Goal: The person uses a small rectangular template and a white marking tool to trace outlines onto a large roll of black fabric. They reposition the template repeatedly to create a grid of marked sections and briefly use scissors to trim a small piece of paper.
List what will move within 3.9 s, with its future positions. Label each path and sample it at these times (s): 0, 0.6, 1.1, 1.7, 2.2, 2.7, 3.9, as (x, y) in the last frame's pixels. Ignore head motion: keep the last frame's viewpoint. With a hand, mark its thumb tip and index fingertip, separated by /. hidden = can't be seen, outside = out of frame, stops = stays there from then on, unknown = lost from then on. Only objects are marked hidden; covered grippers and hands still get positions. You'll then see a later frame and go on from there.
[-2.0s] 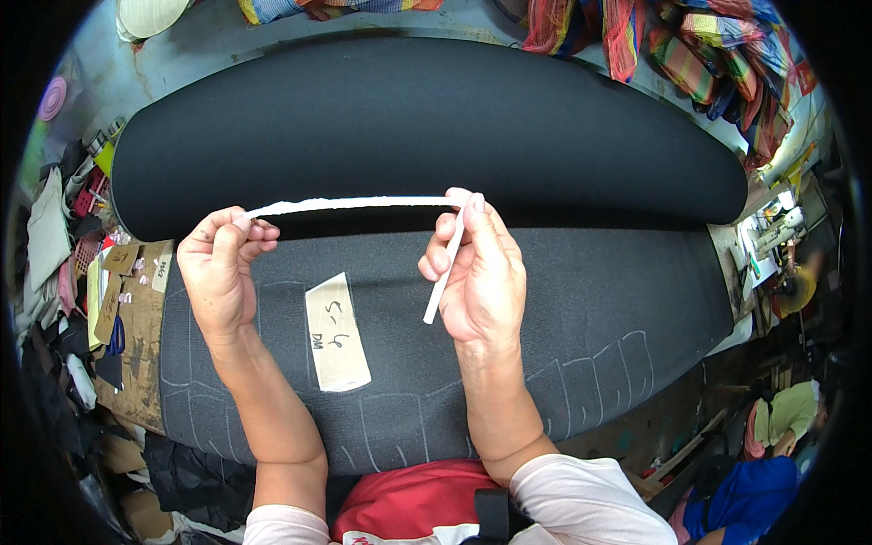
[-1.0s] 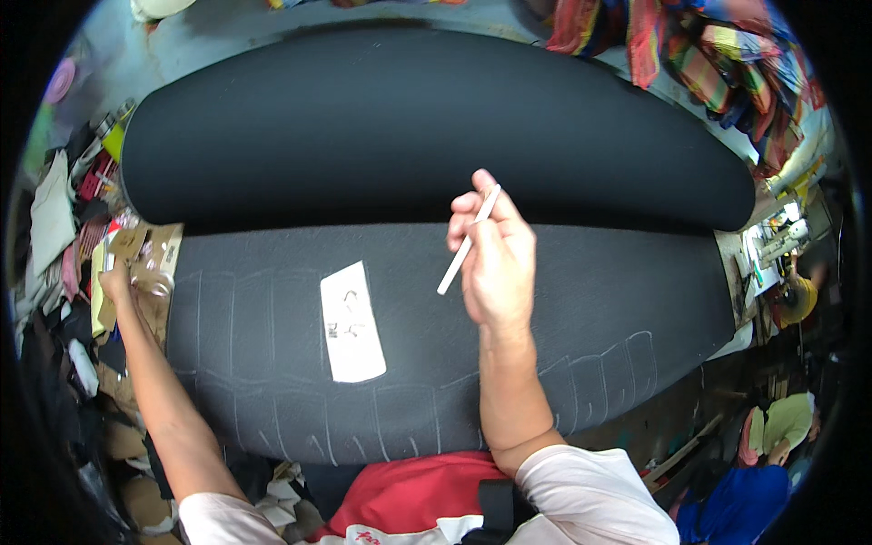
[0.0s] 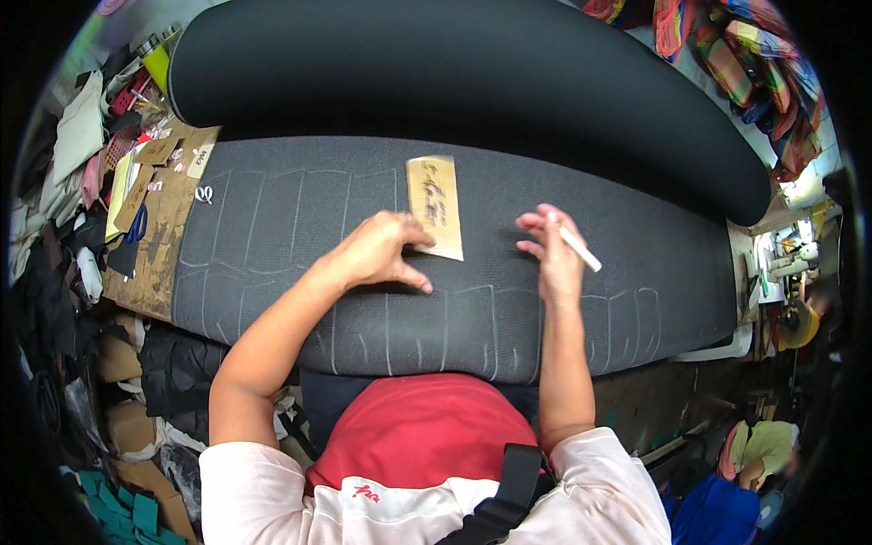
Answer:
rectangular cardboard template: (435, 207) (423, 225) (424, 228) (423, 225) (423, 225) (496, 224) (470, 228)
white marking pencil: (575, 243) (455, 282) (437, 166) (466, 239) (463, 289) (541, 242) (518, 257)
left hand: (426, 262)/(426, 227) (408, 270)/(407, 200) (411, 269)/(408, 201) (410, 265)/(407, 198) (406, 247)/(410, 189) (471, 280)/(478, 261) (459, 269)/(453, 212)
right hand: (541, 215)/(535, 206) (444, 250)/(449, 232) (416, 168)/(418, 169) (452, 230)/(453, 229) (449, 279)/(450, 276) (509, 239)/(520, 214) (500, 246)/(500, 243)

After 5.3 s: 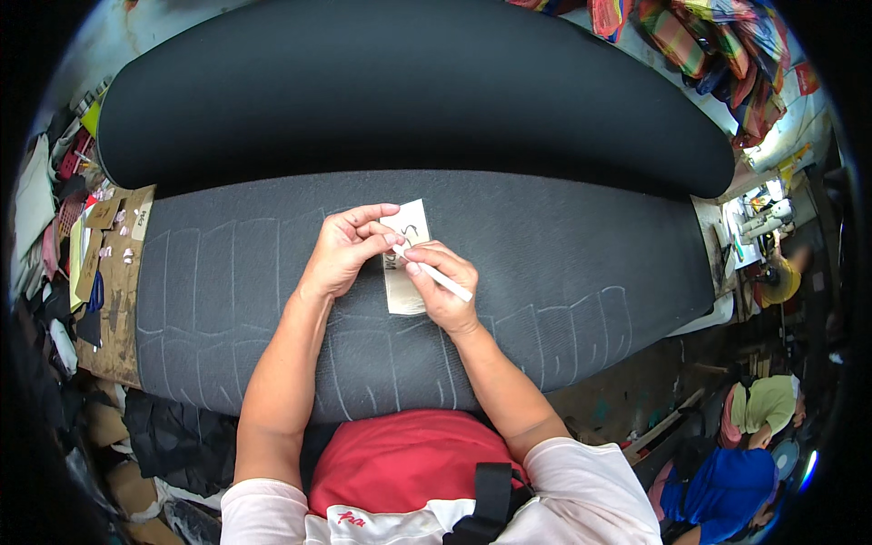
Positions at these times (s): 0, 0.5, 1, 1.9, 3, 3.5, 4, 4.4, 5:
white marking pencil: (433, 272) (429, 258) (426, 265) (320, 270) (320, 270) (322, 263) (324, 258) (285, 231) (270, 235)
blue-handled scissors: (95, 296) (95, 296) (95, 296) (107, 272) (81, 210) (363, 183) (388, 181) (331, 241) (323, 236)
left hand: (392, 235)/(398, 210) (404, 252)/(411, 231) (343, 191)/(340, 181) (125, 265)/(112, 275) (89, 285)/(105, 290) (301, 227)/(318, 251) (339, 249)/(312, 227) (273, 219)/(272, 204) (257, 225)/(255, 210)
right hand: (409, 263)/(407, 250) (411, 263)/(411, 255) (425, 254)/(422, 243) (352, 267)/(333, 252) (348, 237)/(343, 224) (414, 196)/(362, 189) (386, 239)/(376, 198) (333, 290)/(344, 229) (341, 272)/(352, 221)

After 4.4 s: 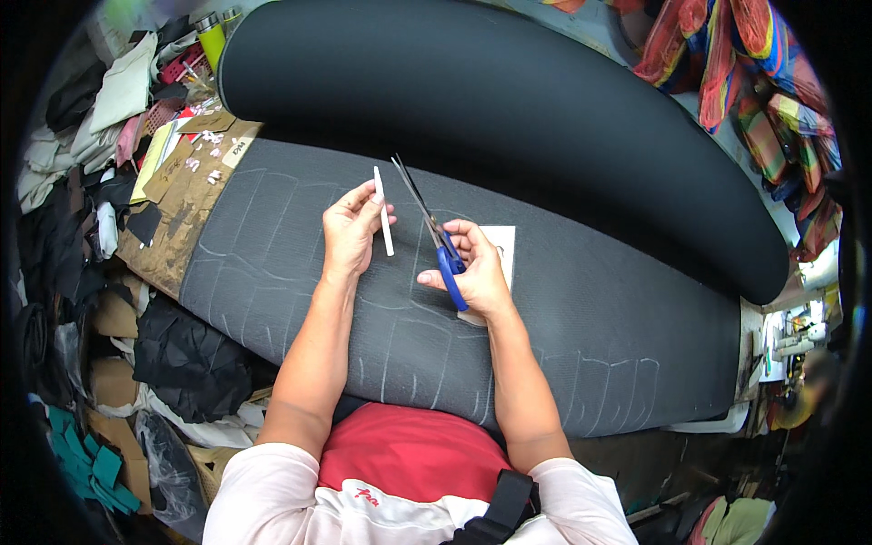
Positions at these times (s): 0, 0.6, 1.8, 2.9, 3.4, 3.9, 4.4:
blue-handled scissors: (436, 234) (425, 226) (433, 223) (431, 223) (437, 222) stops
left hand: (379, 196)/(380, 183) (365, 196)/(367, 182) (369, 199)/(370, 185) (379, 206)/(364, 174) (372, 204)/(363, 172) (392, 213)/(378, 176) (396, 215)/(383, 180)
right hand: (417, 278)/(442, 229) (425, 265)/(453, 224) (430, 256)/(461, 223) (429, 255)/(458, 226) (427, 257)/(461, 222) (437, 249)/(468, 223) (435, 249)/(463, 228)

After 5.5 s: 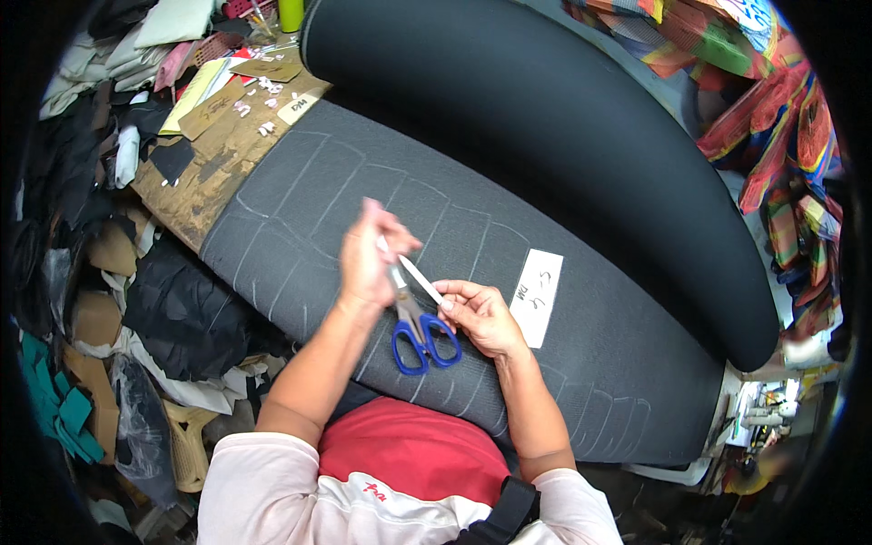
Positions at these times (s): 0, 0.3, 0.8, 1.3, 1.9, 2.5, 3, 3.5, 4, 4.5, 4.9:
rectangular cardboard template: (535, 298) (535, 298) (535, 298) (530, 299) (574, 283) (574, 321) (566, 319) (567, 314) (569, 310) (659, 319) (598, 330)
white marking pencil: (424, 283) (510, 254) (606, 310) (569, 263) (627, 284) (624, 373) (590, 280) (605, 286) (554, 362) (646, 367) (609, 357)
blue-handled scissors: (411, 313) (411, 313) (389, 296) (450, 278) (242, 121) stops
left hand: (361, 199)/(381, 226) (323, 194)/(339, 161) (365, 299)/(384, 269) (390, 279)/(405, 265) (315, 145)/(310, 122) (542, 346)/(568, 304) (538, 347)/(553, 295) (538, 343)/(555, 292) (537, 341)/(555, 288) (613, 310)/(626, 307) (573, 367)/(597, 324)
right hand: (441, 298)/(431, 280) (514, 280)/(506, 271) (620, 284)/(613, 289) (533, 288)/(563, 261) (595, 291)/(605, 280) (638, 352)/(626, 357) (582, 270)/(580, 269) (598, 278)/(595, 281) (548, 356)/(545, 356) (662, 371)/(642, 352) (592, 354)/(605, 338)

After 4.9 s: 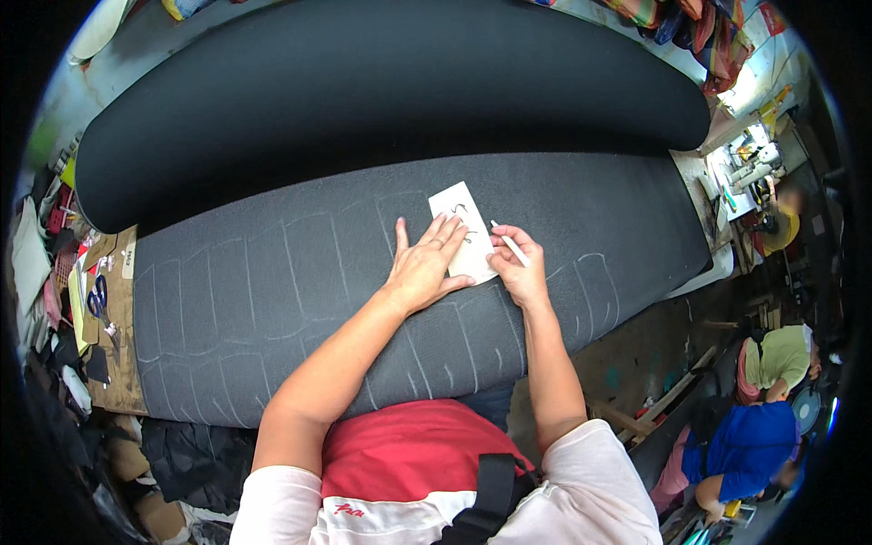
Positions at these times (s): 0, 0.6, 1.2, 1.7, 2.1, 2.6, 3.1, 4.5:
rectangular cardboard template: (465, 233) (467, 234) (465, 230) (464, 238) (522, 227) (505, 229) (504, 234) (520, 213)
white marking pencil: (511, 244) (468, 172) (521, 271) (522, 265) (574, 240) (553, 243) (504, 176) (546, 265)
left hand: (473, 282)/(466, 226) (471, 280)/(460, 227) (467, 273)/(459, 229) (453, 213)/(456, 178) (524, 270)/(530, 249) (488, 230)/(478, 193) (505, 254)/(495, 210) (514, 186)/(517, 169)
right hand: (489, 254)/(492, 229) (454, 175)/(452, 176) (506, 263)/(503, 258) (498, 255)/(484, 251) (550, 245)/(555, 222) (533, 249)/(536, 230) (490, 178)/(490, 178) (546, 251)/(536, 244)

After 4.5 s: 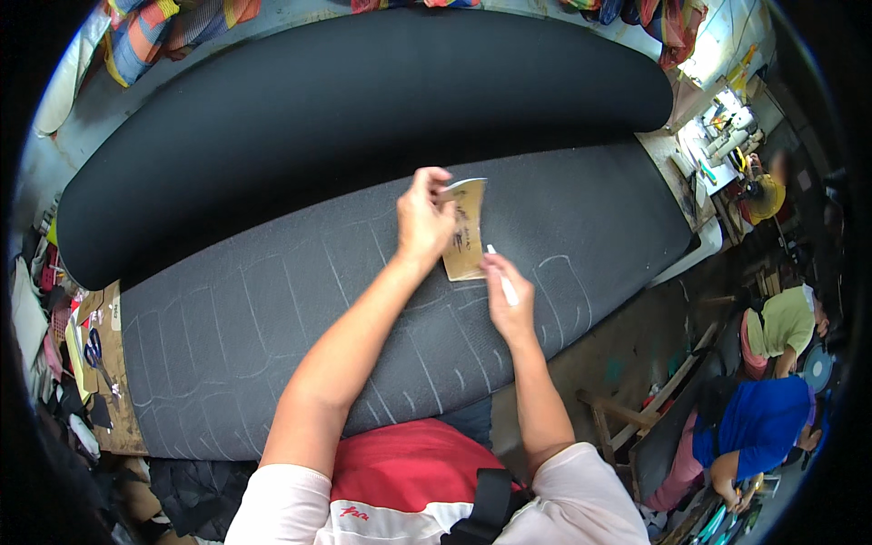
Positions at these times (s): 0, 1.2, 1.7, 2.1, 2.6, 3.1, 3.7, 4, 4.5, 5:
rectangular cardboard template: (465, 229) (493, 232) (494, 228) (492, 226) (560, 191) (525, 218) (526, 216) (520, 217) (510, 217) (174, 303)
white marking pencil: (503, 277) (496, 175) (554, 256) (523, 261) (600, 235) (565, 217) (543, 176) (584, 258) (582, 266) (573, 255)
left hand: (456, 202)/(455, 184) (502, 256)/(485, 219) (500, 253)/(485, 218) (491, 243)/(474, 206) (552, 248)/(566, 248) (530, 243)/(520, 209) (533, 243)/(522, 210) unknown
right hand: (499, 263)/(490, 256) (482, 178)/(482, 179) (539, 246)/(536, 247) (498, 261)/(498, 257) (610, 230)/(582, 208) (553, 210)/(551, 197) (531, 175)/(532, 179) (569, 244)/(569, 249) (568, 243)/(560, 238) (565, 238)/(560, 230)

